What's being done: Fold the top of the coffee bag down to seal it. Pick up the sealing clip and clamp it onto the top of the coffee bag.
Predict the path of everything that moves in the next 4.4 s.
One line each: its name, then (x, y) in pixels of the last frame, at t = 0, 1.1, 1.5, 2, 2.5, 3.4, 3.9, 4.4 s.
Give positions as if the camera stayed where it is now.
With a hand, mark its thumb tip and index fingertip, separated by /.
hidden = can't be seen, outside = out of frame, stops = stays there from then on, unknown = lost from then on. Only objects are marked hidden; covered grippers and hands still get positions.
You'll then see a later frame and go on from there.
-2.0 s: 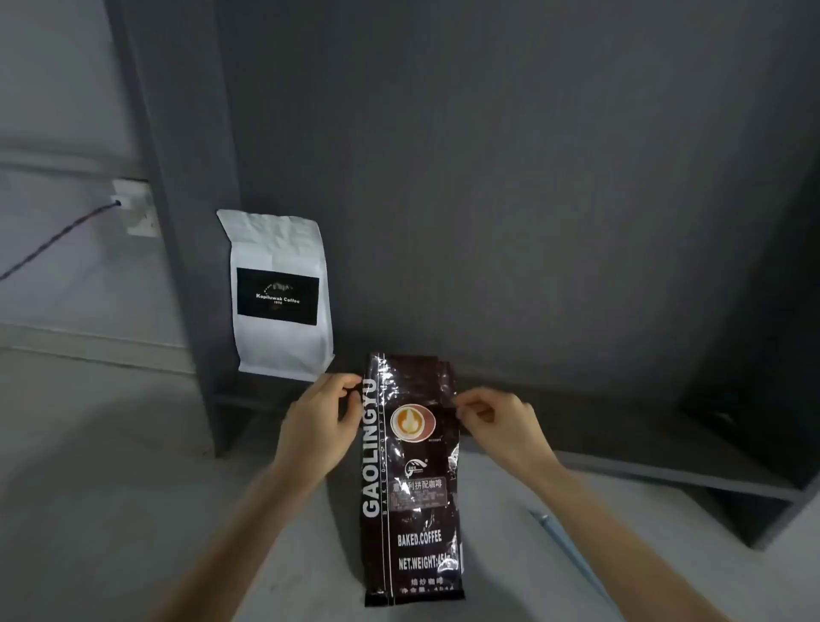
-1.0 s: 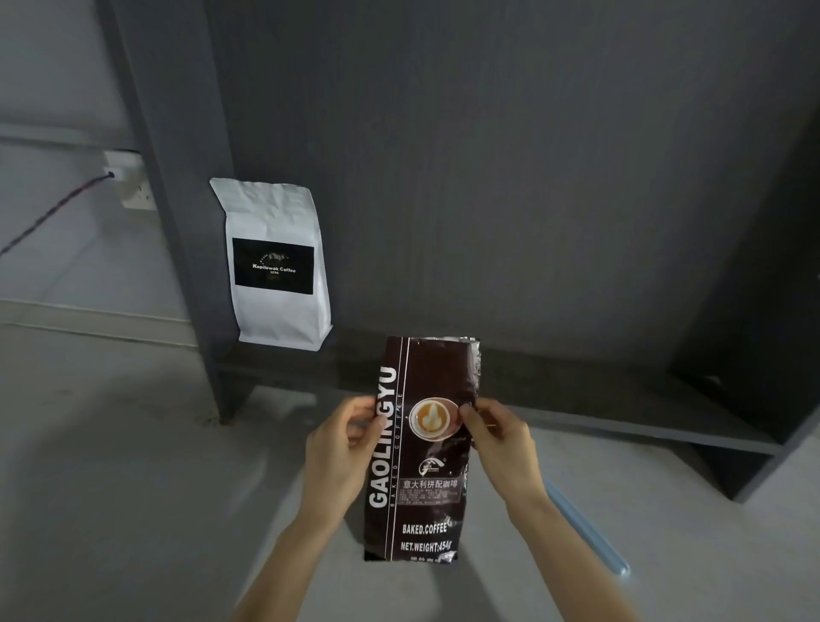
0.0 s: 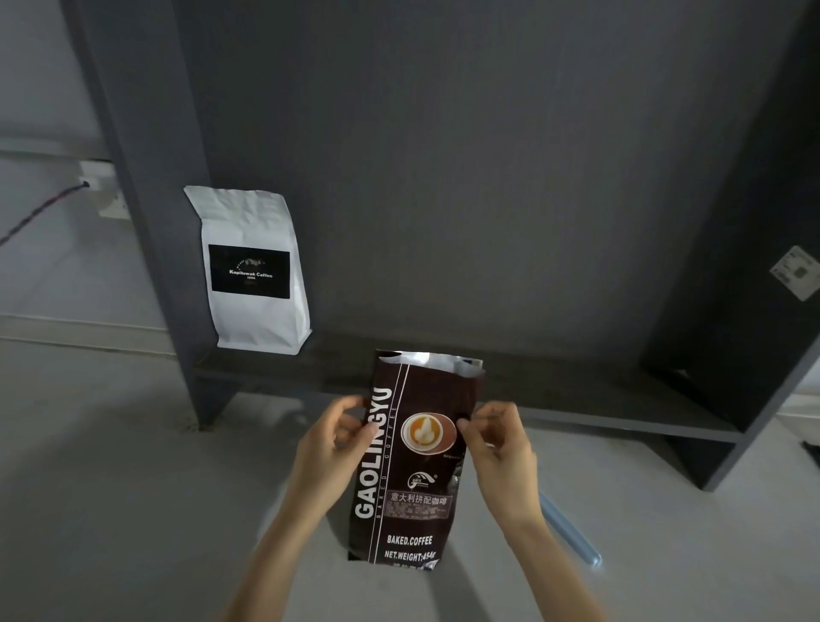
dark brown coffee bag: (414, 462) (408, 492) (403, 489) (406, 492) (427, 498) stops
light blue sealing clip: (562, 523) (562, 523) (562, 523) (562, 523) (562, 523) (562, 523) (547, 498) (506, 436)
left hand: (377, 424)/(369, 401) (352, 421)/(388, 418) (375, 442)/(383, 397) (375, 449)/(386, 433) (395, 445)/(403, 433) (392, 442)/(401, 437) (392, 443)/(400, 435) (395, 450)/(402, 441)
right hand: (461, 418)/(474, 418) (473, 424)/(451, 427) (442, 445)/(452, 407) (448, 450)/(449, 442) (467, 451)/(470, 450) (543, 485)/(533, 463) (557, 531)/(544, 502) (511, 449)/(501, 429)

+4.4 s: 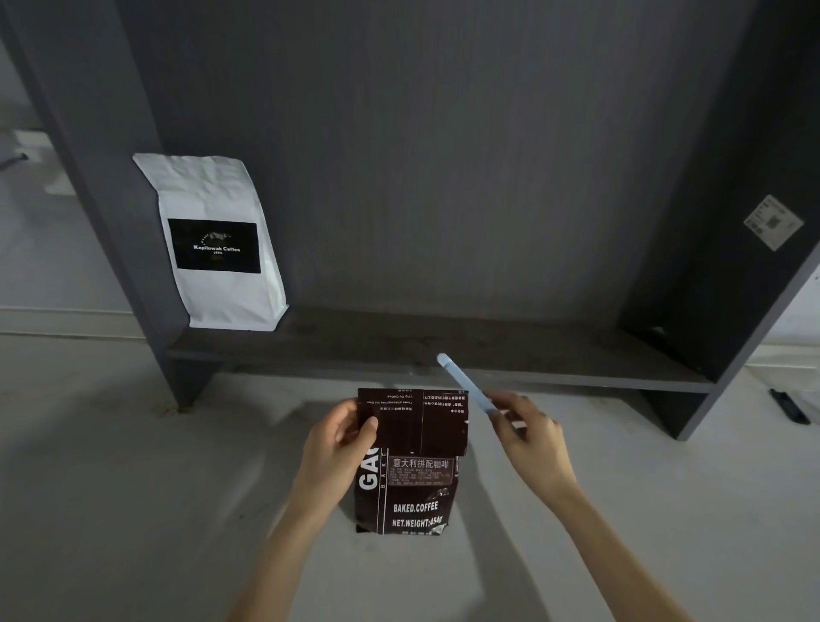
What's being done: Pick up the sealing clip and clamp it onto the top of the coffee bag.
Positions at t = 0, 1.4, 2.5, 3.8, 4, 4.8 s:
light blue sealing clip: (474, 394) (411, 407) (424, 421) (384, 405) (385, 405) (397, 404)
left hand: (375, 419)/(381, 410) (364, 366)/(396, 378) (359, 366)/(386, 377) (379, 427)/(381, 411) (379, 428)/(383, 409) (363, 410)/(371, 388)
right hand: (491, 411)/(482, 393) (438, 420)/(424, 385) (472, 452)/(460, 445) (455, 399)/(448, 379) (455, 399)/(452, 380) (462, 400)/(457, 384)

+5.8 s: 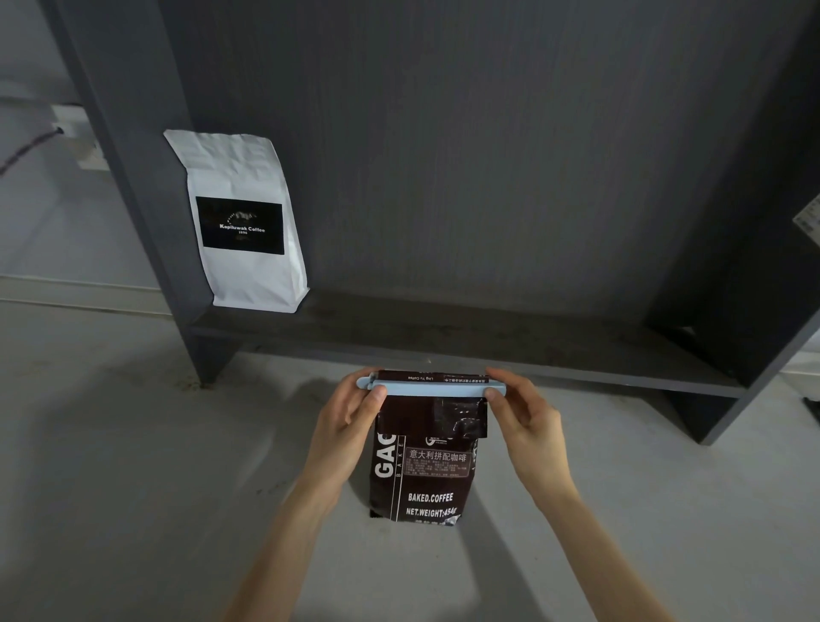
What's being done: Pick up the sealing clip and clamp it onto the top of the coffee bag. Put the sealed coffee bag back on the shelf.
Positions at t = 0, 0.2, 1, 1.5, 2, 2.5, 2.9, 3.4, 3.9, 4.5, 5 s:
dark brown coffee bag: (424, 449) (425, 450) (426, 451) (425, 452) (428, 454) (426, 451) (422, 441) (417, 432) (378, 324) (349, 245) (347, 255)
light blue sealing clip: (430, 387) (430, 388) (430, 389) (429, 390) (433, 394) (431, 391) (426, 374) (418, 363) (381, 251) (352, 186) (348, 200)
left hand: (386, 387)/(391, 373) (384, 386)/(386, 380) (384, 386)/(381, 385) (382, 392)/(387, 382) (387, 395)/(386, 390) (385, 391)/(386, 375) (389, 450)/(391, 419) (385, 445)/(395, 432) (340, 329)/(346, 321) (312, 250)/(320, 245) (313, 259)/(317, 253)
right hand: (485, 391)/(484, 373) (486, 390)/(484, 376) (487, 390)/(482, 377) (485, 389)/(480, 376) (491, 394)/(487, 382) (481, 398)/(489, 370) (456, 447)/(463, 409) (452, 437)/(454, 421) (413, 327)/(414, 313) (378, 252)/(380, 241) (374, 265)/(375, 254)

